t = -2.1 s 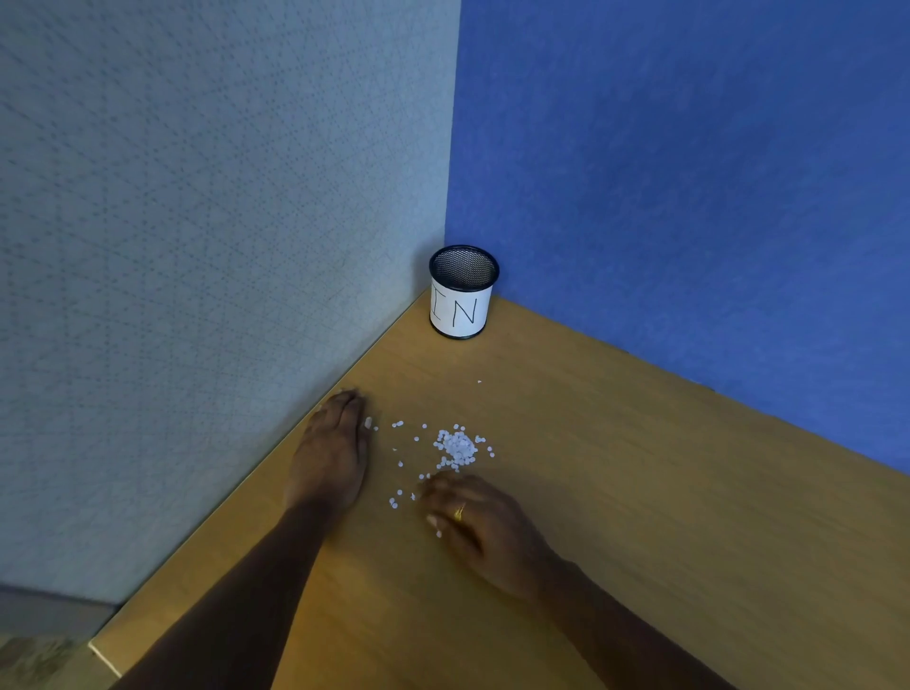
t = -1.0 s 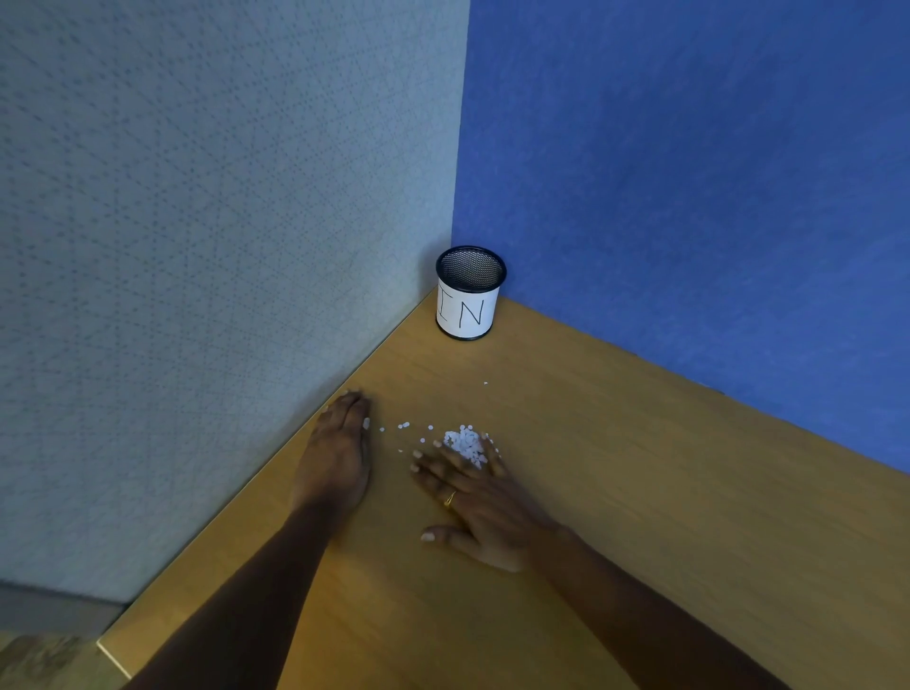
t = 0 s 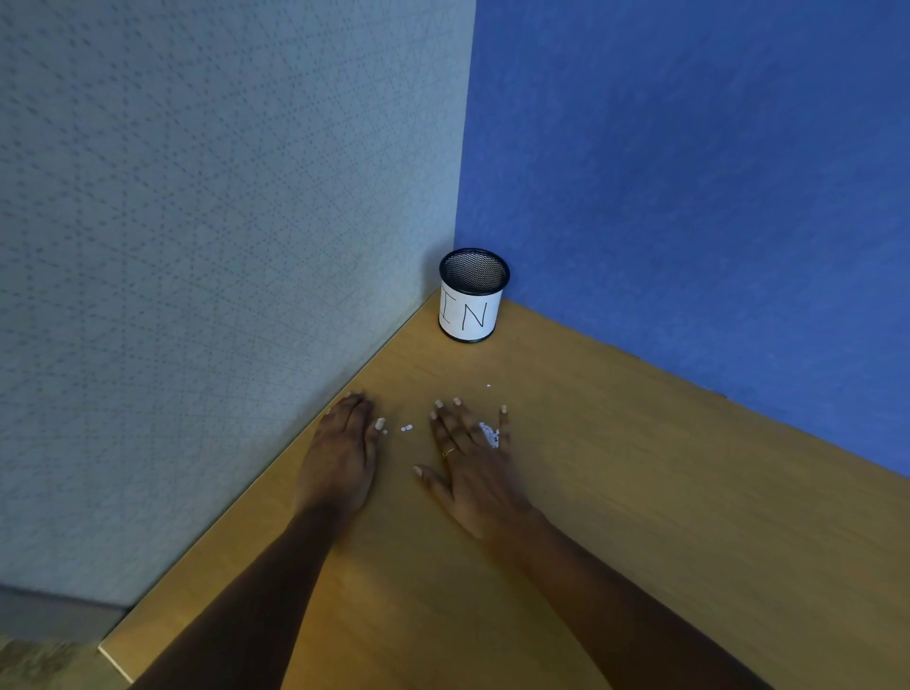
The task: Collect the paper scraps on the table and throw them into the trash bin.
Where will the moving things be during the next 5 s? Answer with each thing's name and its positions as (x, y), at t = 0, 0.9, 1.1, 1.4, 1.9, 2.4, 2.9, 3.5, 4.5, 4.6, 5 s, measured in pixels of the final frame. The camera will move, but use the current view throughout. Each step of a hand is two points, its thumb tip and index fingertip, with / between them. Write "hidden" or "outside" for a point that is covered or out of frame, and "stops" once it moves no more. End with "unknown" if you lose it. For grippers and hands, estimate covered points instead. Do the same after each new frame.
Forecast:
small white paper scraps: (488, 435) (485, 434) (487, 438) (486, 438) (478, 410) (474, 413) (482, 417) (501, 267) (482, 417) stops
right hand: (418, 464)/(436, 424) (481, 419)/(491, 391) (520, 435)/(516, 427) (466, 476)/(500, 437) (496, 406)/(489, 390) (483, 432)/(471, 395) (504, 410)/(493, 401) (497, 271)/(500, 268) (510, 290)/(500, 284) (507, 332)/(494, 325) (467, 412)/(470, 383)

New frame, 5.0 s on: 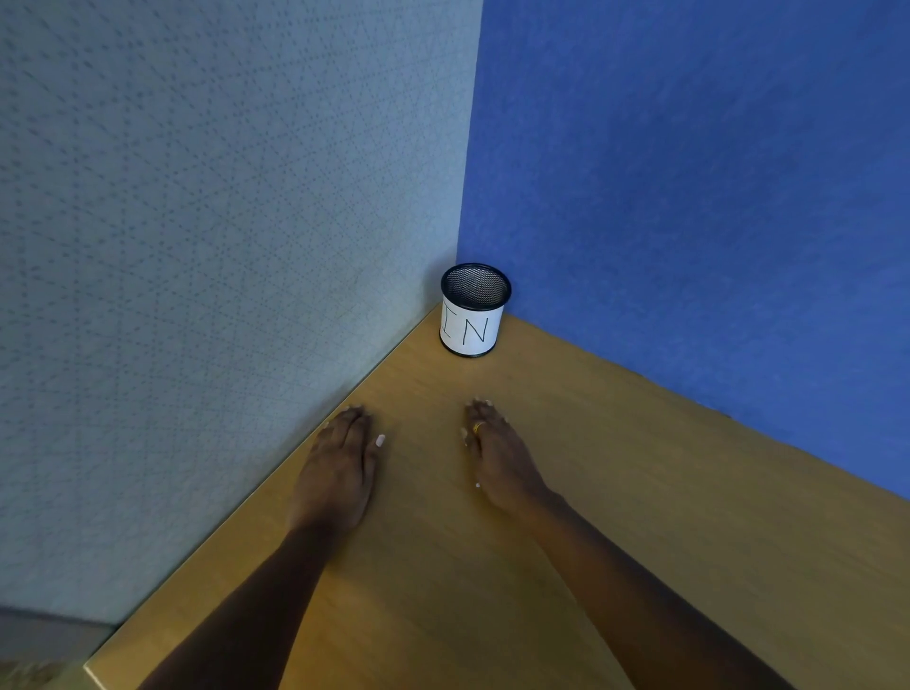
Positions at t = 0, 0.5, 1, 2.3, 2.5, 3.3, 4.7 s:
small white paper scraps: (476, 438) (471, 442) (466, 446) (498, 279) (491, 280) (474, 443) (474, 443)
right hand: (466, 429)/(470, 399) (477, 451)/(470, 419) (481, 458)/(461, 428) (492, 286)/(496, 282) (493, 285)/(494, 279) (499, 277)/(488, 274) (487, 472)/(490, 456)

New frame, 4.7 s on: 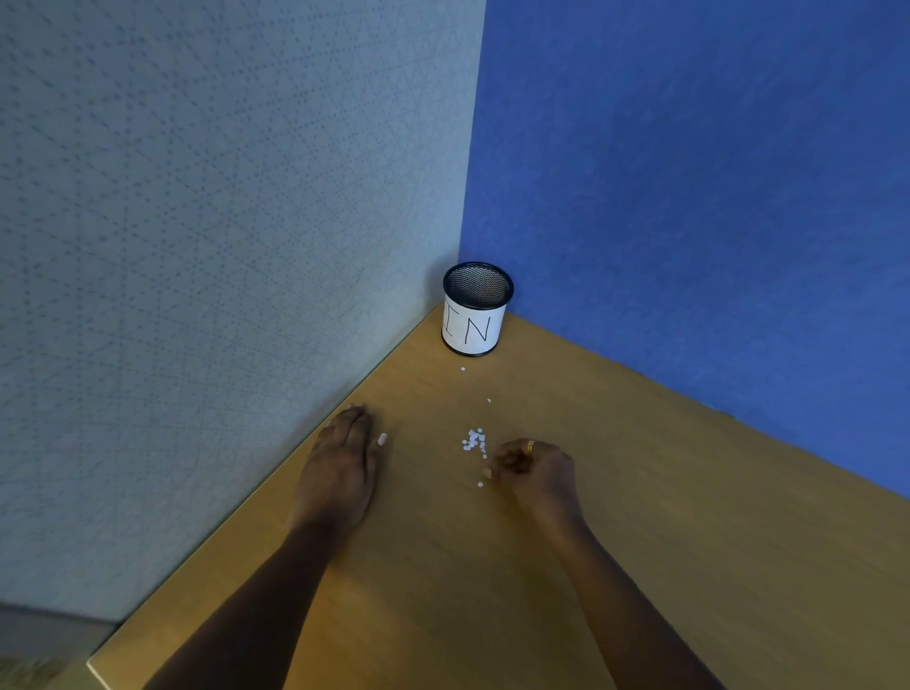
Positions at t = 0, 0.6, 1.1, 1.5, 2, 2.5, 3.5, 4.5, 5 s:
small white paper scraps: (475, 441) (475, 426) (472, 421) hidden hidden hidden (494, 276) (470, 428) (470, 428)
right hand: (488, 471)/(491, 454) (463, 434)/(491, 414) (474, 416)/(488, 392) (460, 444)/(457, 403) (471, 436)/(459, 423) (477, 428)/(465, 424) (490, 285)/(492, 277) (495, 281)/(485, 272) (472, 328)/(465, 322)

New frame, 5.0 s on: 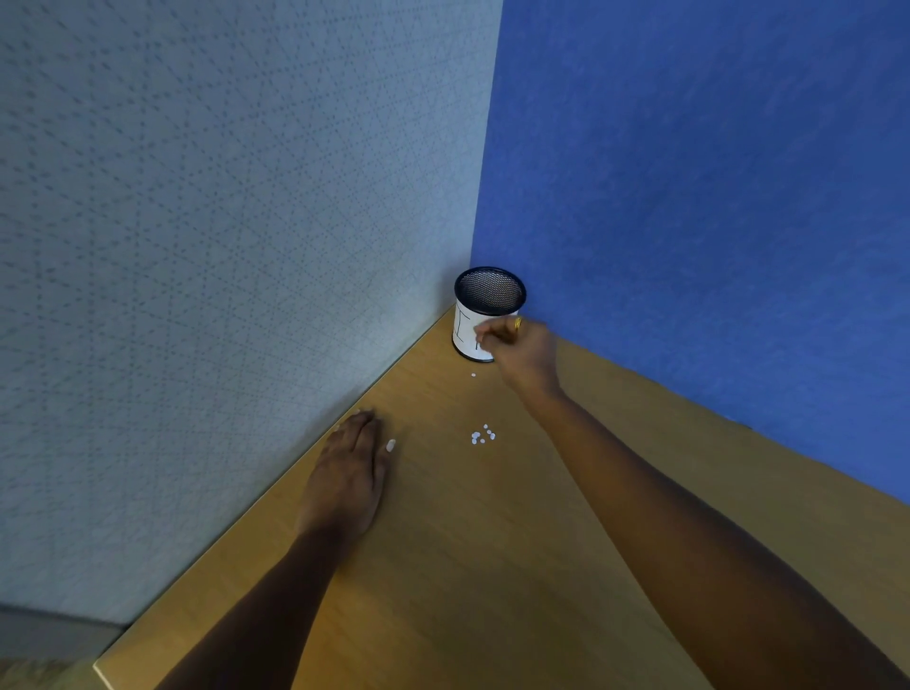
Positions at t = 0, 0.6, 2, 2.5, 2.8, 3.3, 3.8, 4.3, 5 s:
small white paper scraps: (482, 435) (482, 435) hidden hidden hidden (480, 453) (503, 301) (476, 450) (476, 450)
right hand: (484, 335)/(477, 329) (479, 398)/(467, 372) (480, 456)/(475, 411) (482, 452)/(473, 446) (482, 446)/(467, 431) (487, 442)/(477, 442) (499, 302)/(504, 297) (505, 292)/(502, 284) (497, 378)/(490, 370)

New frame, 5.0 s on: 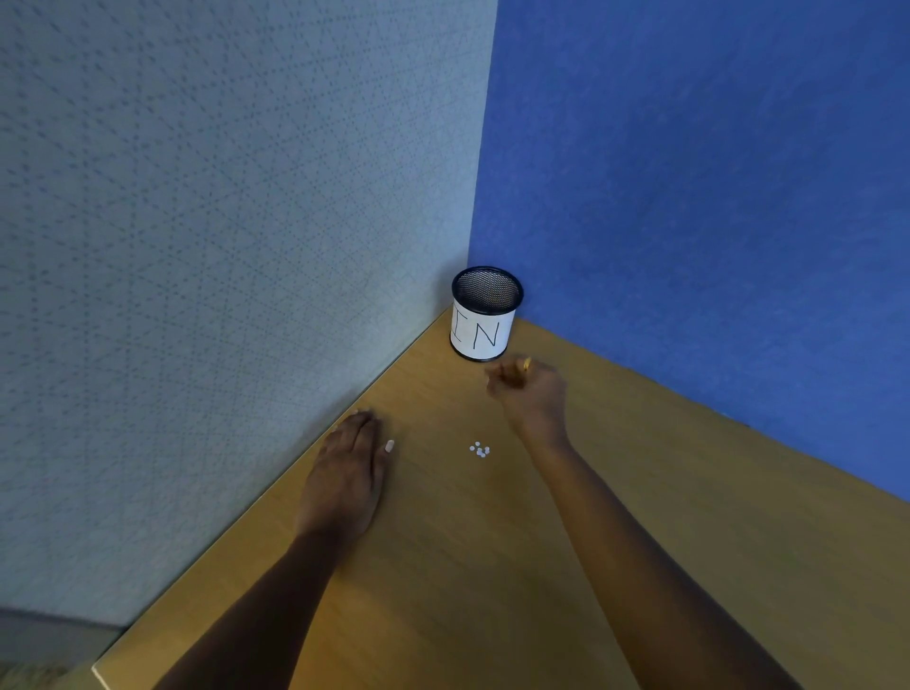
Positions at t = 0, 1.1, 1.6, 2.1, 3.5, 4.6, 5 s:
small white paper scraps: (479, 450) (479, 450) (479, 450) (479, 450) (479, 450) (479, 450) (460, 454)
right hand: (493, 377)/(487, 368) (475, 441)/(465, 419) (470, 446)/(459, 434) (466, 439)/(452, 429) (502, 281)/(496, 276) (475, 444)/(462, 440) (462, 454)/(462, 448)

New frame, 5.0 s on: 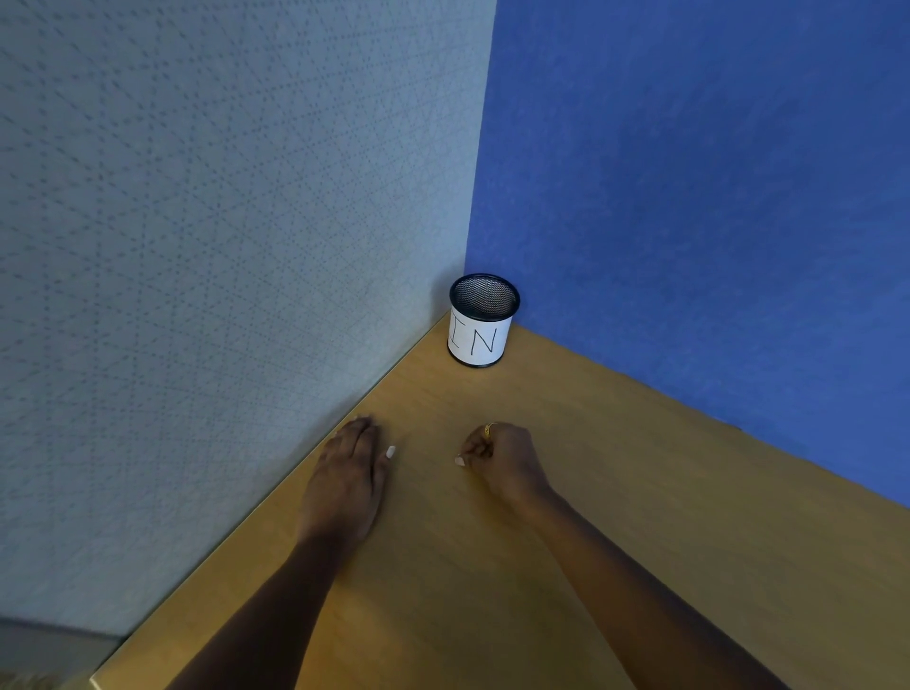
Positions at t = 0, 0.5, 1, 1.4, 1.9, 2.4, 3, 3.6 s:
right hand: (462, 460)/(461, 454) (472, 436)/(471, 439) (478, 446)/(470, 443) (454, 462)/(457, 454) (453, 460)/(459, 454) (491, 370)/(489, 375) (500, 290)/(491, 285) (511, 297)/(496, 290)

